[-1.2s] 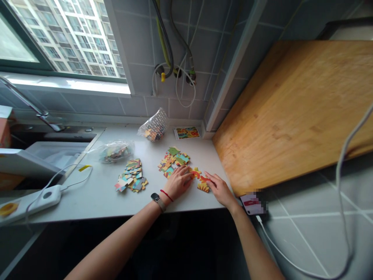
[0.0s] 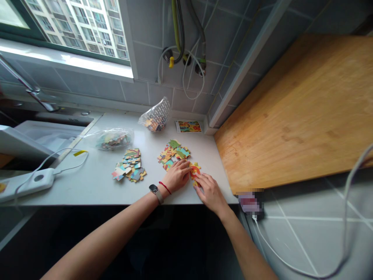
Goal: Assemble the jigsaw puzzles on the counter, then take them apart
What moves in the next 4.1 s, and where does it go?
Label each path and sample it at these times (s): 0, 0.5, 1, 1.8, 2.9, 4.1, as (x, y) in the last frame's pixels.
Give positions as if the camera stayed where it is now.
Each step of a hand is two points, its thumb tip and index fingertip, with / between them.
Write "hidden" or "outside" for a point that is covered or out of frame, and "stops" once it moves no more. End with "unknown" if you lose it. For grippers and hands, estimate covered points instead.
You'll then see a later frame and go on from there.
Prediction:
green puzzle piece: (183, 152) (183, 152) (182, 153) (207, 170) (209, 168) (203, 171)
teal and green puzzle piece: (169, 163) (169, 163) (169, 163) (169, 163) (172, 165) (174, 171)
left hand: (188, 173)/(193, 170) (182, 188)/(183, 188) (171, 185)/(175, 182) (171, 185)/(173, 180) (166, 177)/(171, 170) (168, 178)/(171, 175)
right hand: (197, 185)/(192, 179) (203, 176)/(200, 176) (180, 162)/(181, 150) (210, 174)/(203, 163) (211, 181)/(204, 174) (200, 176)/(201, 169)

